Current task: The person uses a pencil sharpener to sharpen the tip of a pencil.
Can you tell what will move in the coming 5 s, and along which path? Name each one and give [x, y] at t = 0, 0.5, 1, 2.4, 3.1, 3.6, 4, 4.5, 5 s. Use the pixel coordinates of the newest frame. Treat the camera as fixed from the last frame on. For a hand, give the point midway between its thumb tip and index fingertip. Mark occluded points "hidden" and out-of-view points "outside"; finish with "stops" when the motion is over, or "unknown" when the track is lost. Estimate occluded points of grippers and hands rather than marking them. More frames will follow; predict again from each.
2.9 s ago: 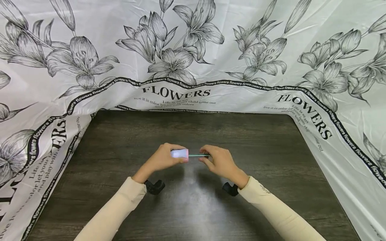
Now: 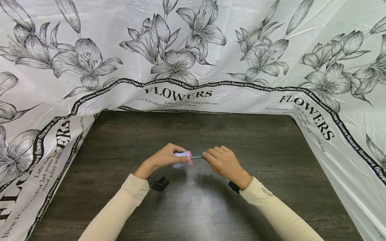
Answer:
lavender pencil sharpener with pink cap: [183, 159] [190, 157] [181, 163] [186, 154] [186, 155] [182, 162] [188, 155] [184, 153] [188, 152]
teal striped pencil: [206, 156] [208, 165] [204, 157] [207, 156] [208, 157] [205, 157] [209, 157] [207, 153] [208, 153]
right hand: [198, 156] [197, 167] [197, 156] [198, 156] [198, 159] [198, 155] [198, 157] [200, 153] [201, 154]

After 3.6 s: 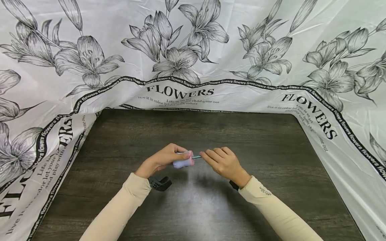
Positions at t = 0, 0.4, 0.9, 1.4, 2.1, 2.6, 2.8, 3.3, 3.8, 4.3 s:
lavender pencil sharpener with pink cap: [183, 160] [190, 153] [186, 152] [190, 151] [188, 152] [186, 155] [187, 151] [185, 150] [186, 150] [183, 152]

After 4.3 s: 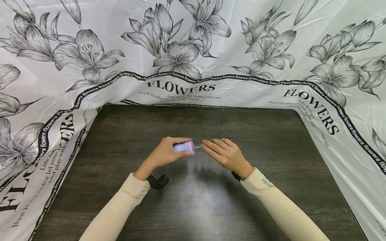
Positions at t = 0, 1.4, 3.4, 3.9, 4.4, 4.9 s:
lavender pencil sharpener with pink cap: [184, 148] [189, 147] [186, 146] [172, 140] [175, 142] [174, 146]
teal striped pencil: [207, 146] [210, 149] [208, 151] [219, 147] [229, 150] [230, 159]
left hand: [187, 147] [190, 148] [183, 146] [172, 140] [173, 141] [172, 146]
right hand: [200, 145] [202, 150] [206, 151] [215, 148] [224, 152] [225, 160]

